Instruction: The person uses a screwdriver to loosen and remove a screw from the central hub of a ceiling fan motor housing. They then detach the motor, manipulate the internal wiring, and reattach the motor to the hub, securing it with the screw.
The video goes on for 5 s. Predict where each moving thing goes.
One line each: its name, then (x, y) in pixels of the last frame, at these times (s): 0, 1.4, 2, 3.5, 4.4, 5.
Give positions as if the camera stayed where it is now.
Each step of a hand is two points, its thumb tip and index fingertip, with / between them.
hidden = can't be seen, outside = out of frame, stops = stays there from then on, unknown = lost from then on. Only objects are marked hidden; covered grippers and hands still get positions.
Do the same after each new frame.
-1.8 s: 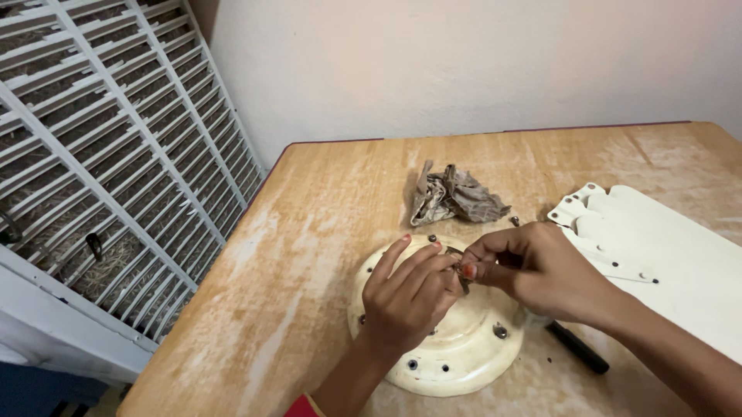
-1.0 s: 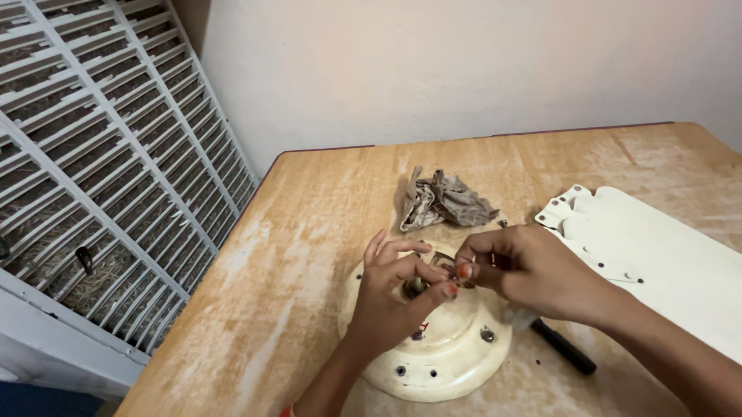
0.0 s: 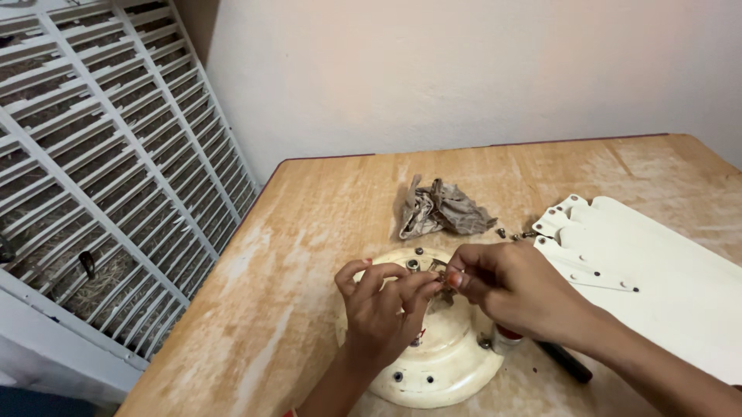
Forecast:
grey cylindrical capacitor with wires and bracket: (507, 337) (501, 329) (499, 321) (487, 311) (488, 337) (493, 343)
left hand: (432, 285)/(421, 282) (432, 282)/(429, 277) (433, 272)/(427, 268) (435, 285)/(431, 278) (423, 273)/(426, 264) (428, 285)/(434, 276)
right hand: (450, 279)/(455, 287) (451, 273)/(434, 265) (467, 279)/(458, 257) (464, 278)/(461, 280) (433, 281)/(425, 289) (430, 296)/(418, 297)

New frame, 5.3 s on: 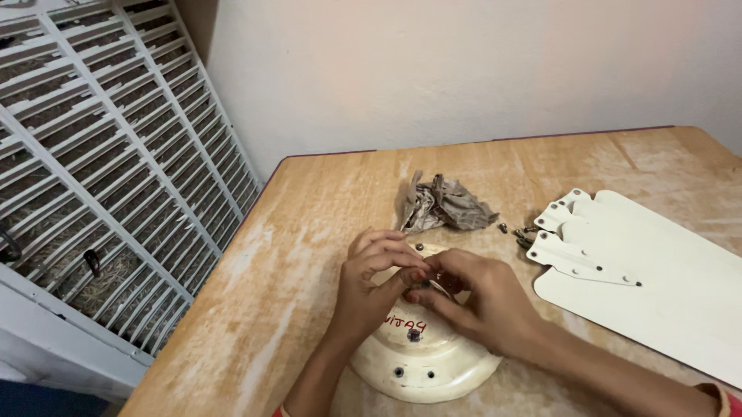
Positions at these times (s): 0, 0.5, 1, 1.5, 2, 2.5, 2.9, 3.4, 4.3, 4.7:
left hand: (422, 273)/(420, 267) (419, 272)/(426, 261) (419, 276)/(422, 270) (434, 290)/(428, 257) (425, 278)/(425, 268) (435, 288)/(432, 279) (427, 276)/(426, 264) (429, 290)/(430, 277) (427, 286)/(434, 276) (420, 271)/(418, 267)
right hand: (423, 297)/(423, 276) (432, 285)/(424, 289) (423, 289)/(419, 297) (450, 274)/(436, 262) (452, 270)/(444, 271) (451, 274)/(440, 273) (450, 274)/(439, 268) (437, 291)/(436, 274) (430, 294)/(425, 294) (429, 293)/(423, 275)

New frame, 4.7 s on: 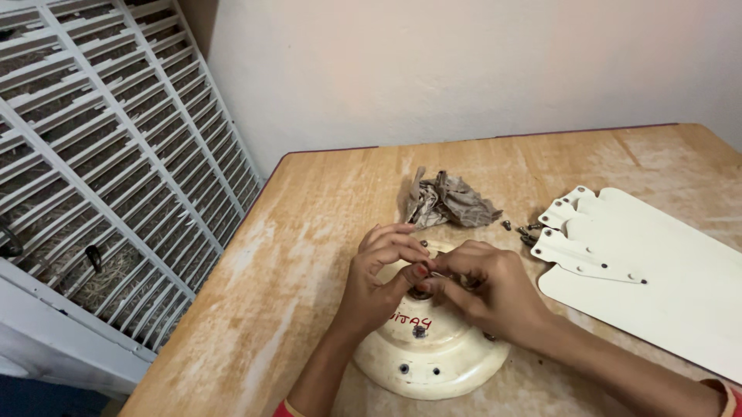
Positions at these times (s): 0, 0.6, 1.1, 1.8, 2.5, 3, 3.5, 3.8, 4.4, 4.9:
left hand: (428, 267)/(426, 263) (429, 278)/(437, 255) (425, 265)/(429, 270) (428, 263)/(432, 259) (417, 283)/(422, 271) (426, 283)/(419, 271) (420, 283)/(415, 271) (416, 282)/(412, 270) (421, 280)/(418, 267) (411, 273)/(420, 247)
right hand: (437, 289)/(431, 271) (450, 278)/(438, 274) (431, 295)/(423, 271) (437, 282)/(436, 273) (443, 277)/(437, 278) (444, 280)/(442, 275) (443, 283)/(443, 275) (443, 284)/(446, 280) (440, 286)/(444, 278) (441, 282)/(438, 270)

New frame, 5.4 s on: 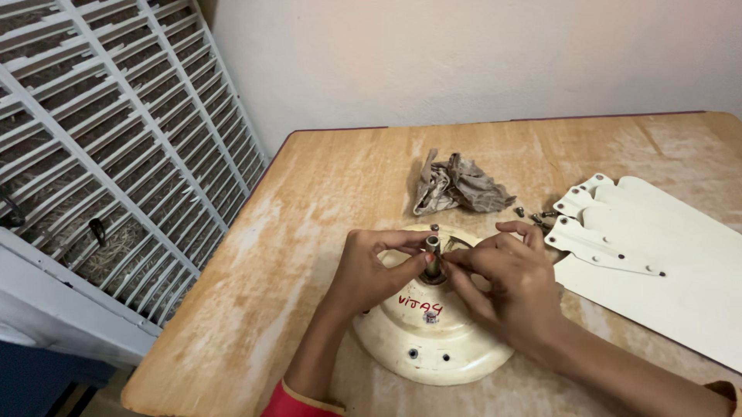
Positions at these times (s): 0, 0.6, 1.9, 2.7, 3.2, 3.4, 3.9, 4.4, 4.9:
grey cylindrical capacitor with wires and bracket: hidden hidden hidden hidden hidden (495, 268) (500, 267) (495, 259) (489, 248)
left hand: (425, 257)/(432, 233) (426, 259)/(429, 237) (425, 259)/(428, 233) (425, 261)/(417, 251) (429, 262)/(423, 246) (430, 261)/(426, 242) (435, 258)/(430, 240) stops
right hand: (450, 272)/(449, 259) (448, 279)/(443, 260) (451, 269)/(455, 251) (453, 266)/(441, 252) (454, 255)/(448, 245) (485, 252)/(478, 234) (509, 284)/(491, 249) (510, 283)/(487, 255) (505, 267)/(489, 226)

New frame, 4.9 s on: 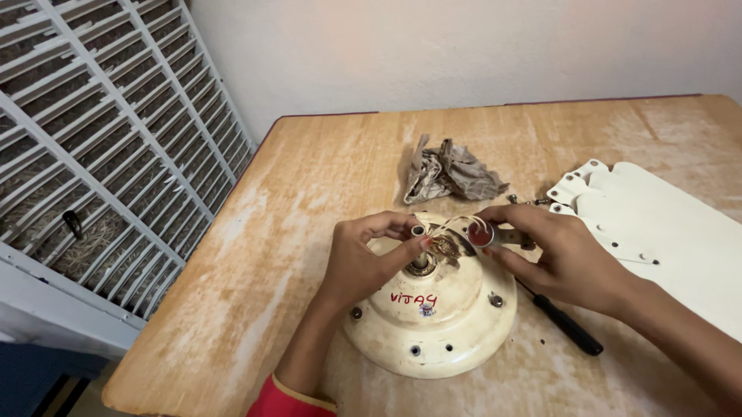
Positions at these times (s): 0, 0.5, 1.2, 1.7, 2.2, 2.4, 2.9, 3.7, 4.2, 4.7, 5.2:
grey cylindrical capacitor with wires and bracket: (481, 235) (468, 232) (450, 258) (435, 279) (446, 278) (453, 271) (449, 283) (414, 284) (410, 281) (419, 282) (407, 277)
right hand: (498, 255)/(481, 213) (486, 252)/(487, 221) (493, 277)/(473, 258) (474, 300)/(466, 291) (480, 293)/(476, 281) (492, 279)/(484, 264) (488, 283)/(480, 266) (447, 295)/(462, 280) (443, 290)/(459, 277) (447, 284)/(466, 270) (439, 282)/(457, 269)

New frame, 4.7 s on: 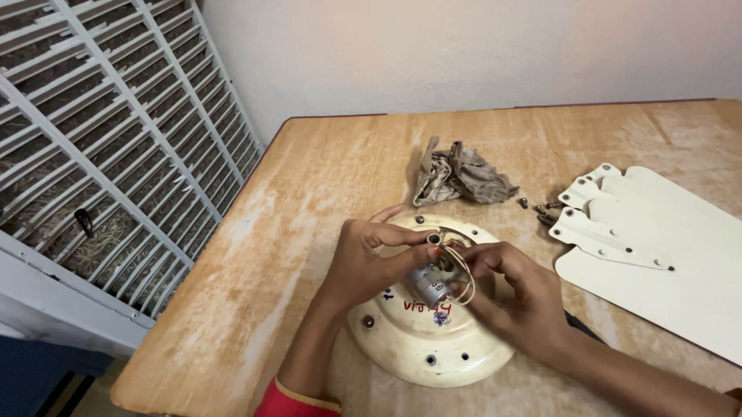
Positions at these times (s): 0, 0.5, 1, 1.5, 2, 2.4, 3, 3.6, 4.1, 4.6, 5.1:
grey cylindrical capacitor with wires and bracket: (429, 285) (418, 280) (411, 271) (411, 276) (411, 276) (413, 278) (411, 274) (415, 285) (415, 283) (408, 279) (414, 287)
left hand: (434, 254)/(432, 238) (435, 253)/(431, 240) (433, 261)/(429, 234) (427, 262)/(434, 237) (410, 261)/(430, 236) (408, 262)/(427, 236) (403, 262)/(429, 234) (428, 256)/(428, 232) (435, 260)/(425, 238) (435, 262)/(419, 252) (413, 258)/(426, 238)
right hand: (458, 287)/(478, 274) (450, 286)/(469, 272) (449, 281)/(473, 264) (446, 285)/(482, 267) (448, 289)/(473, 266) (447, 282)/(462, 258) (443, 279)/(461, 255) (449, 281)/(465, 260) (448, 281)/(461, 256) (444, 281)/(456, 254) (451, 276)/(456, 249)

